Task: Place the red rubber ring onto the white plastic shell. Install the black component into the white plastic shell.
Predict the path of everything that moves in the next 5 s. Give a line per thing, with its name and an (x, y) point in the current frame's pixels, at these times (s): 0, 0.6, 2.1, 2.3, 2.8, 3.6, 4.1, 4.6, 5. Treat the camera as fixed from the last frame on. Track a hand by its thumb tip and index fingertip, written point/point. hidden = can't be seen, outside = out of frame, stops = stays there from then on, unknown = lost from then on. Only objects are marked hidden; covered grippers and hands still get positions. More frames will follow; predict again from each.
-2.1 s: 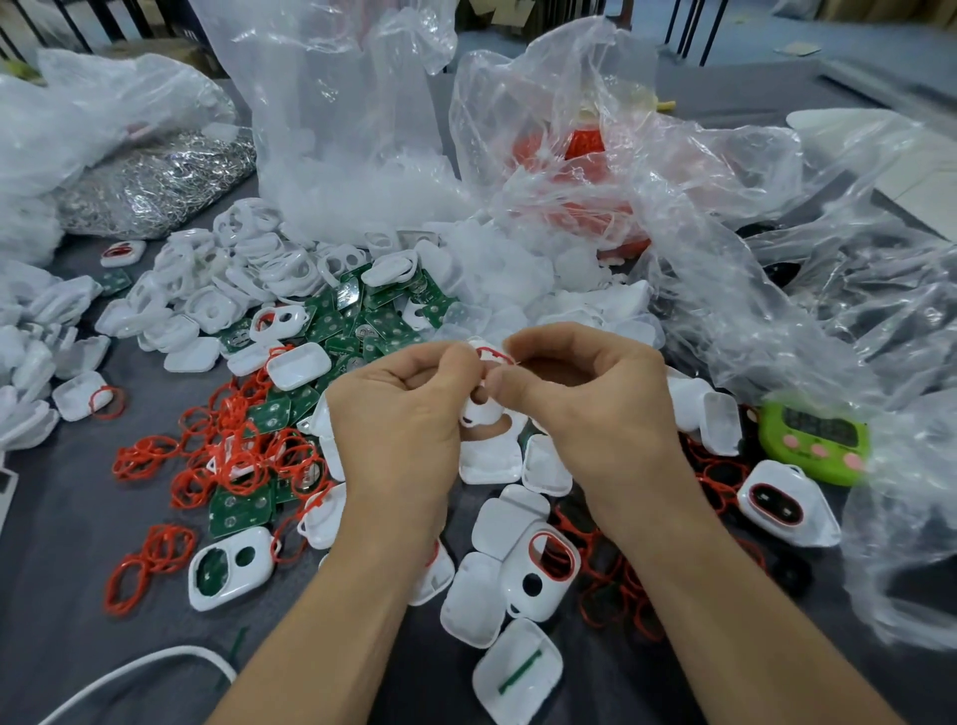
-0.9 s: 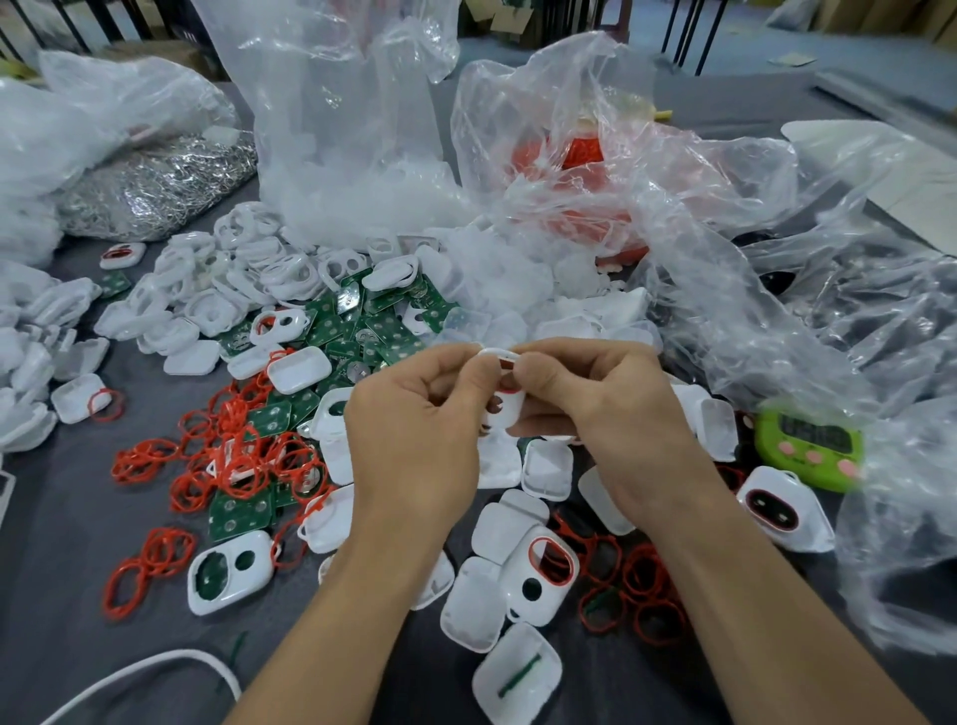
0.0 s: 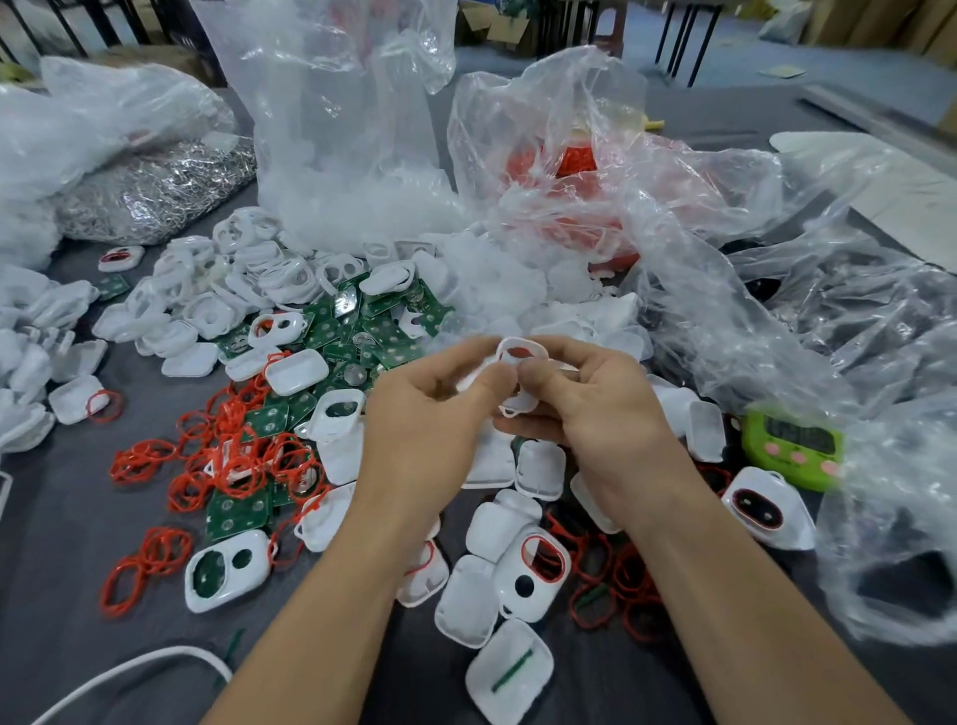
white plastic shell with oval window: (519, 374) (389, 345) (336, 345) (340, 345) (366, 351) (439, 373) (441, 374) (467, 367) (464, 370)
red rubber ring: (519, 353) (391, 331) hidden hidden hidden hidden hidden hidden hidden
clear plastic bag of black parts: (800, 324) (800, 324) (800, 324) (800, 324) (850, 345) (916, 337) (824, 322) stops
left hand: (509, 366)/(507, 331) (389, 333)/(404, 340) (351, 343)/(360, 332) (356, 343)/(365, 332) (383, 344)/(396, 334) (458, 369)/(471, 354) (462, 374)/(477, 356) (499, 371)/(508, 355) (488, 372)/(510, 351)
right hand: (516, 362)/(504, 354) (532, 387)/(505, 387) (552, 340)/(527, 325) (553, 340)/(523, 325) (606, 402)/(577, 393) (758, 319)/(747, 330) (770, 268)/(745, 268) (518, 360)/(521, 346) (523, 362)/(521, 359)

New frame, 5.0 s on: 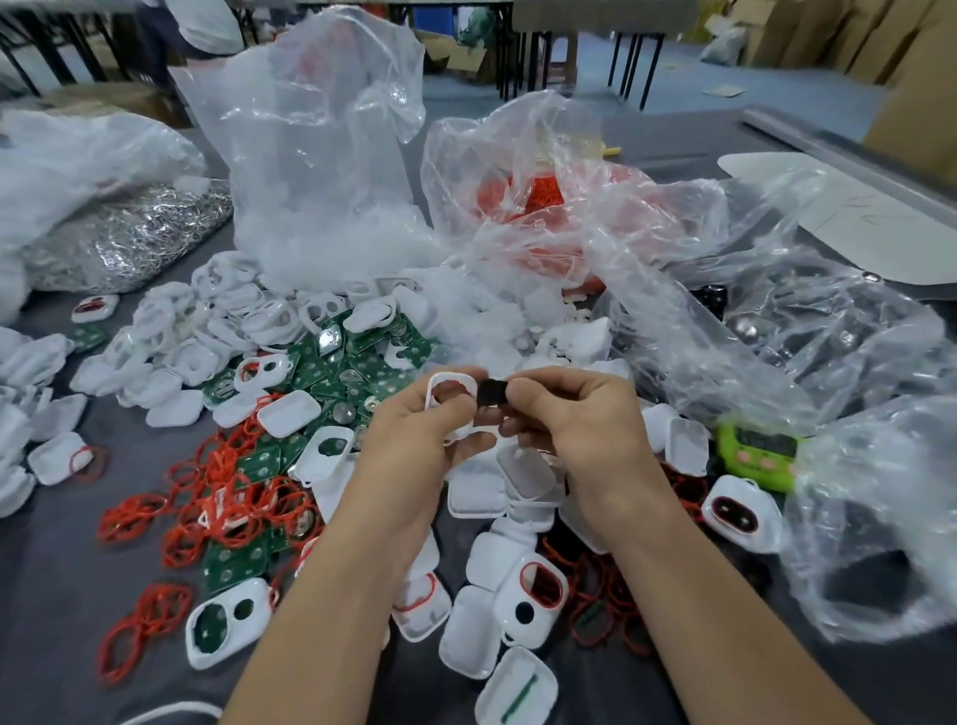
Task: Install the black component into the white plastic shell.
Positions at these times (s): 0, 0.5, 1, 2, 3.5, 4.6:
white plastic shell with oval window: (452, 404) (474, 415) (490, 414) (489, 418) (490, 417) (496, 397)
black oval component: (493, 392) (475, 401) (489, 399) (487, 404) (486, 401) (498, 388)
left hand: (474, 403)/(494, 384) (452, 380)/(502, 377) (494, 424)/(522, 381) (494, 440)/(516, 372) (493, 421)/(508, 373) (494, 401)/(491, 368)
right hand: (507, 392)/(505, 390) (493, 392)/(486, 384) (494, 391)/(506, 402) (496, 402)/(489, 385) (489, 398)/(502, 399) (512, 389)/(489, 388)

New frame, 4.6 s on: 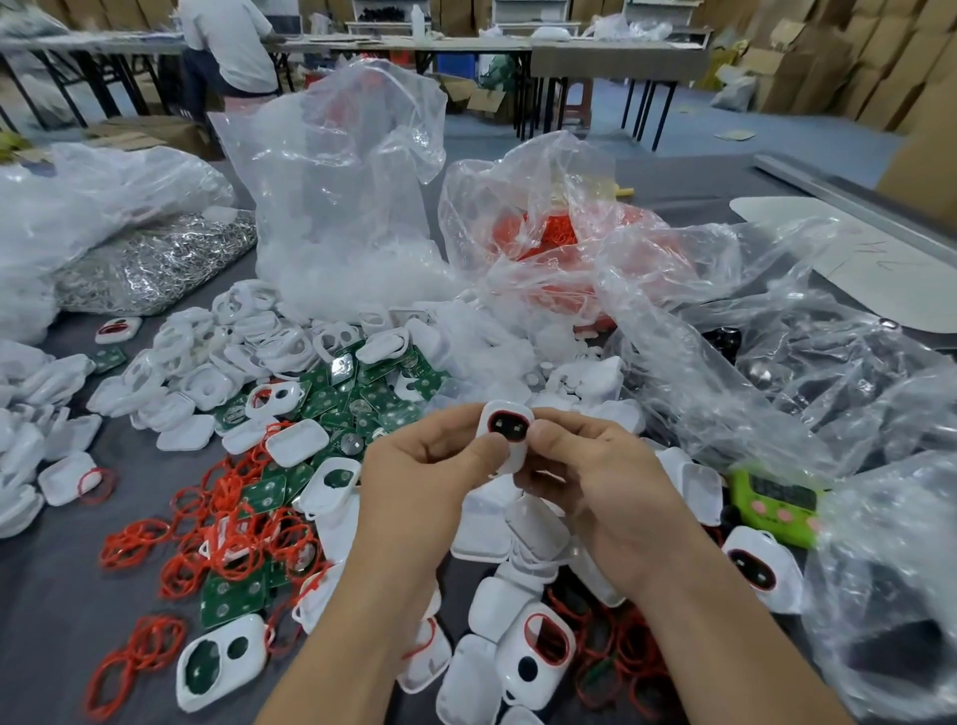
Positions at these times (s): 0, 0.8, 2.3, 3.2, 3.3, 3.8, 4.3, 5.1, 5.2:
white plastic shell with oval window: (505, 435) (512, 432) (468, 452) (462, 449) (465, 450) (475, 456) (481, 455) stops
black oval component: (508, 426) (507, 426) (463, 440) (463, 432) (466, 434) (477, 440) (483, 442) stops
left hand: (504, 440)/(502, 406) (493, 431)/(482, 404) (468, 459)/(479, 420) (464, 437)/(480, 416) (467, 439)/(482, 416) (477, 446)/(494, 420) (477, 450)/(501, 425) stops
right hand: (522, 427)/(499, 426) (503, 431)/(517, 435) (529, 402)/(516, 395) (510, 427)/(515, 425) (508, 442)/(513, 444) (487, 473)/(483, 477) (484, 463)/(481, 461) (488, 449)/(518, 456) (487, 447)/(511, 448)

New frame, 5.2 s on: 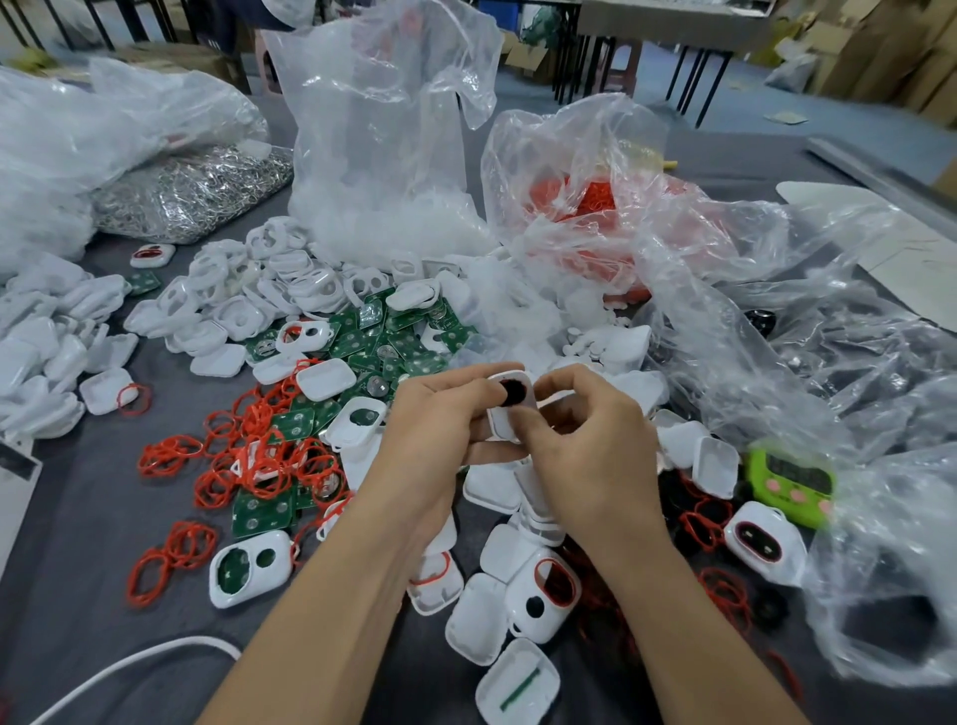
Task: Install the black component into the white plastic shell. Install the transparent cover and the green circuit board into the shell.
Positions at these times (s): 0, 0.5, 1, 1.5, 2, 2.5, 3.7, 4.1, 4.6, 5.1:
white plastic shell with oval window: (511, 404) (537, 393) (522, 393) (533, 382) (534, 377) (511, 391) (450, 348) (487, 370) (502, 380) (521, 401)
black oval component: (511, 392) (535, 381) (519, 380) (530, 370) (532, 366) hidden (443, 337) (482, 360) (497, 368) (517, 386)
left hand: (501, 396)/(531, 376) (524, 410)/(538, 373) (527, 406)/(536, 396) (542, 396)/(549, 378) (528, 392)/(547, 379) (519, 372)/(532, 374) (434, 328)/(480, 326) (465, 351)/(506, 352) (490, 359)/(531, 354) (513, 371)/(555, 378)
right hand: (512, 401)/(535, 404) (537, 397)/(554, 397) (546, 391)/(540, 405) (552, 383)/(559, 399) (555, 378)/(559, 394) (533, 388)/(532, 403) (542, 316)/(530, 315) (544, 390)/(556, 379) (564, 374)/(571, 345) (573, 362)/(575, 367)

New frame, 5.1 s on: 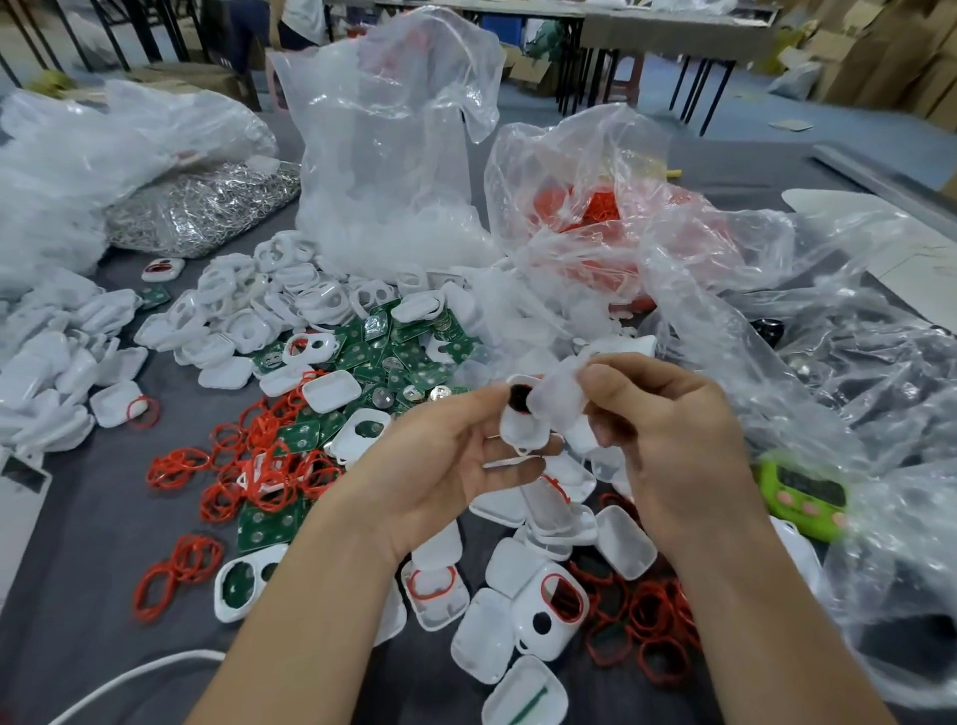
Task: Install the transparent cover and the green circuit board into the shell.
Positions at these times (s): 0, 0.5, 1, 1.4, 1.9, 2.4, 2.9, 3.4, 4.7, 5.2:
white plastic shell with oval window: (525, 413) (529, 424) (530, 422) (524, 403) (519, 394) (526, 390) (526, 393) (531, 399) (520, 393) (518, 401)
black oval component: (520, 398) (529, 408) (530, 406) (521, 388) (513, 379) (515, 382) (523, 380) (529, 382) (517, 381) (516, 389)
transparent cover: (556, 396) (530, 423) (530, 421) (566, 406) (529, 398) (539, 384) (529, 393) (532, 399) (520, 393) (518, 401)
left hand: (516, 383)/(559, 389) (526, 387)/(565, 399) (524, 383)/(567, 400) (508, 377)/(546, 376) (504, 371)/(538, 367) (510, 383)/(535, 358) (520, 383)/(540, 357) (525, 392)/(551, 364) (501, 372)/(546, 370) (504, 378)/(542, 378)
right hand: (577, 374)/(578, 379) (536, 391)/(544, 396) (543, 382)/(547, 387) (586, 387)/(591, 396) (549, 387)/(556, 398) (560, 387)/(553, 406) (549, 377)/(546, 419) (525, 376)/(553, 429) (525, 399)/(509, 373) (534, 401)/(509, 364)

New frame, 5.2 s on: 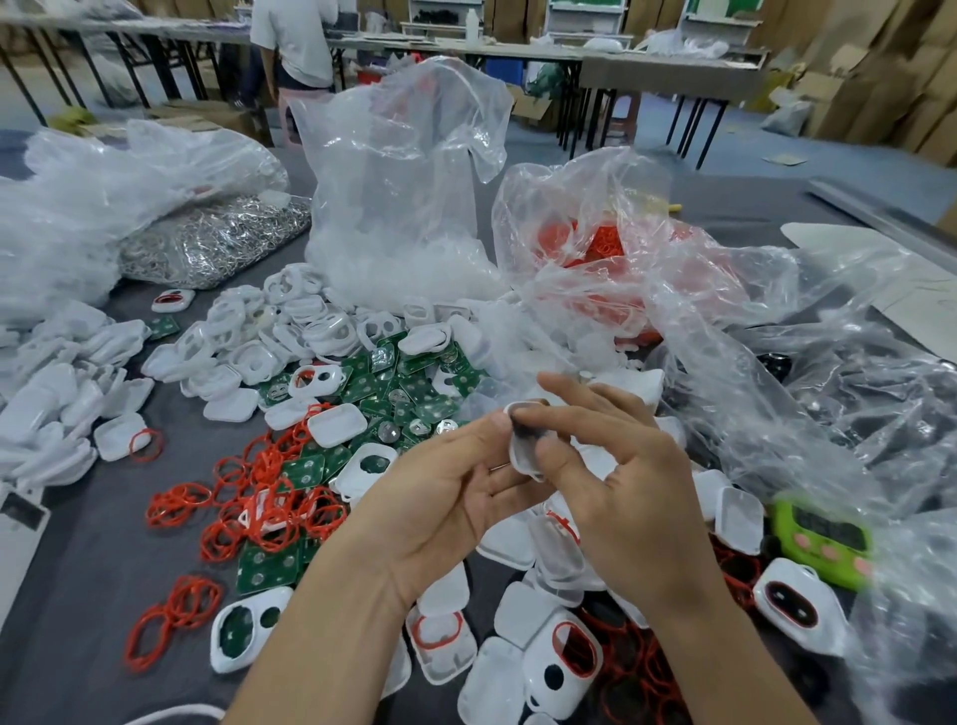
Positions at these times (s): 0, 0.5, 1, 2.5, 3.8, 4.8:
white plastic shell with oval window: (528, 438) (417, 378) (358, 362) (413, 378) (428, 388) (430, 398)
black oval component: (525, 426) (412, 367) (352, 352) (408, 365) (423, 378) (426, 386)
transparent cover: (528, 438) (417, 376) (358, 361) (413, 376) (428, 387) (430, 396)
green circuit board: hidden hidden hidden (477, 526) (499, 513) (491, 514)
left hand: (512, 414)/(551, 414) (396, 360)/(447, 359) (336, 342)/(386, 341) (392, 360)/(434, 360) (408, 371)/(446, 369) (412, 378)/(447, 380)
right hand: (544, 439)/(518, 401) (537, 423)/(514, 401) (456, 408)/(415, 398) (483, 503)/(469, 498) (509, 493)/(489, 480) (509, 501)/(485, 485)

